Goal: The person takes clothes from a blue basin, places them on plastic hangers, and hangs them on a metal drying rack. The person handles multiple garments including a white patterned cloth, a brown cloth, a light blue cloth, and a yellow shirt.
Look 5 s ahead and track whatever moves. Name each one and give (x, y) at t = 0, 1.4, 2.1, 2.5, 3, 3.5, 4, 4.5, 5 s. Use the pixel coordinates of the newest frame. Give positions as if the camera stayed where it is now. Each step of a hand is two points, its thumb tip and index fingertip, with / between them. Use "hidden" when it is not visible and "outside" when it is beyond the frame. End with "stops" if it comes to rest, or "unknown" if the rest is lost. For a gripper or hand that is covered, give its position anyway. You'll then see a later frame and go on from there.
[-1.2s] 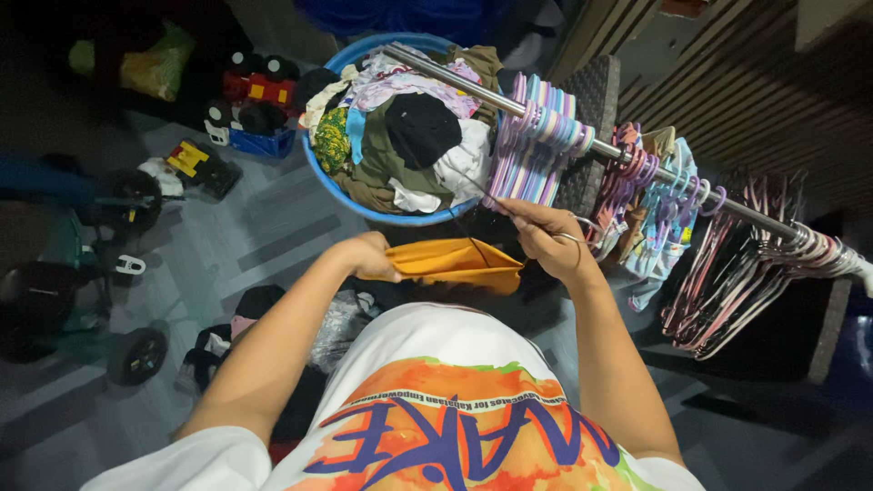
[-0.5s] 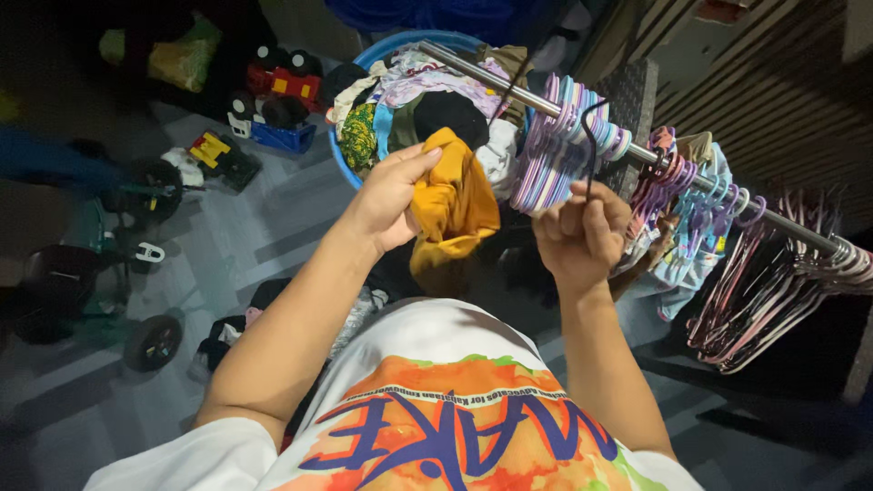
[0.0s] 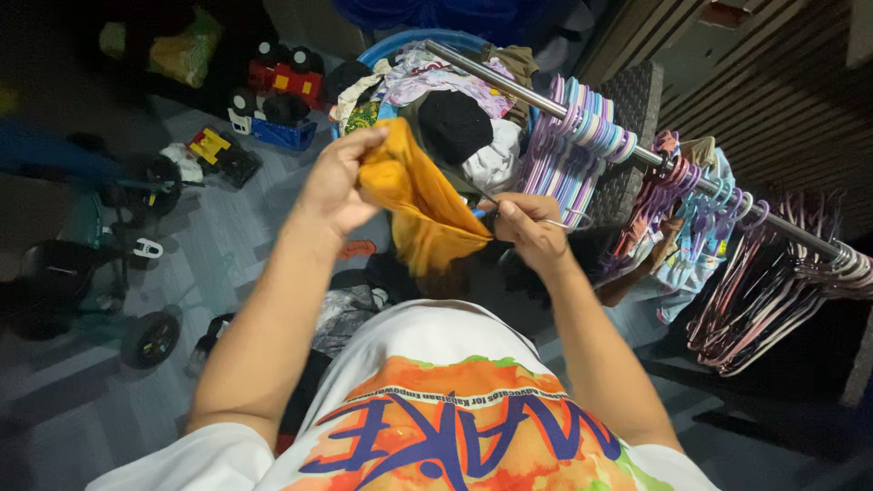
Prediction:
yellow shirt: (423, 207) (447, 206) (450, 236) (456, 242) (482, 248) (483, 234) (486, 202) (521, 263) (551, 291)
black wire hanger: (477, 196) (510, 117) (466, 221) (470, 235) (489, 229) (512, 203) (527, 155) (542, 249) (558, 275)
left hand: (380, 138)/(394, 136) (435, 156)/(458, 148) (366, 169)/(394, 183) (391, 213)/(392, 215) (473, 222)/(467, 202) (394, 201)/(392, 204) (371, 172)/(365, 116) (465, 227)/(459, 222) (489, 200)/(503, 167)
right hand: (507, 206)/(486, 208) (558, 190)/(540, 214) (515, 231)/(504, 228) (527, 242)/(518, 233) (487, 245)/(482, 230) (534, 190)/(525, 189) (557, 149)/(543, 144) (573, 275)/(574, 254) (639, 354)/(648, 366)

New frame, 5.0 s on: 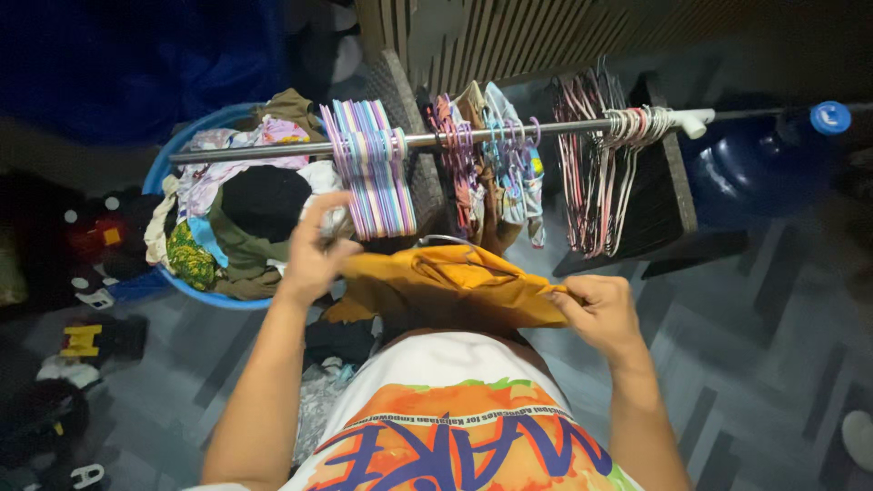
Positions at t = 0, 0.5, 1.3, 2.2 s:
yellow shirt: (450, 286) (433, 277) (349, 248) (467, 305)
black wire hanger: (453, 266) (444, 243) (376, 142) (486, 273)
left hand: (351, 239)/(347, 203) (420, 254)/(448, 238) (390, 269)/(412, 254) (424, 320)/(430, 330)
right hand: (551, 294)/(565, 299) (567, 215)/(586, 225) (534, 148)/(535, 178) (560, 307)/(572, 315)

